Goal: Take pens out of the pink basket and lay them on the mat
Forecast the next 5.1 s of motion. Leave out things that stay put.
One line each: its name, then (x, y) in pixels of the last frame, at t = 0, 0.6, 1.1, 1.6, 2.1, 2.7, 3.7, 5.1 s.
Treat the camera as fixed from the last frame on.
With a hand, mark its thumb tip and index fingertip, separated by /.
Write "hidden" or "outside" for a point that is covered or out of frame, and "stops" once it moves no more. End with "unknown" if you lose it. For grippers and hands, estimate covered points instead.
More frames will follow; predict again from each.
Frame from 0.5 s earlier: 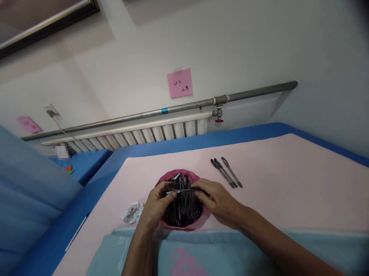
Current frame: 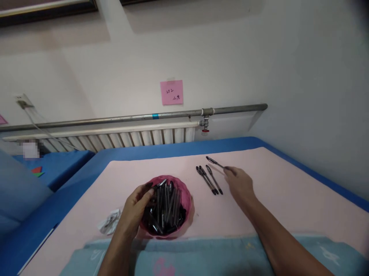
black capped gel pen: (219, 165) (216, 178) stops
black uncapped gel pen: hidden hidden hidden hidden hidden (149, 185) (147, 191) (148, 193)
left hand: (153, 188)/(153, 183) (147, 188)/(147, 186) (150, 194)/(154, 192) (164, 198)/(162, 197) (166, 199)/(164, 199) (152, 186)/(152, 187) (144, 186)/(140, 186) (143, 186)/(140, 188)
right hand: (226, 169)/(222, 168) (220, 173)/(218, 176) (181, 195)/(176, 194) (170, 205)/(172, 206) (175, 202)/(174, 204) (178, 194)/(170, 190) (175, 202)/(166, 200) (174, 201)/(166, 201)

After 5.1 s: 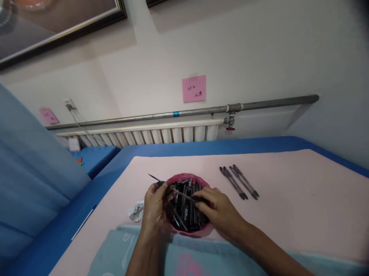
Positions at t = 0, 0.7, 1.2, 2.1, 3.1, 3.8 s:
black uncapped gel pen: (173, 189) (177, 189) (178, 183) (169, 184) (175, 184) (176, 187)
left hand: (168, 182)/(165, 184) (177, 184)/(174, 185) (186, 187)/(187, 184) (174, 185)/(172, 178) (180, 187)/(179, 185) (181, 186)/(179, 185)
right hand: (200, 201)/(191, 199) (197, 201)/(190, 197) (202, 190)/(197, 189) (210, 207)/(208, 204) (198, 194)/(194, 192) (196, 200)/(192, 198)

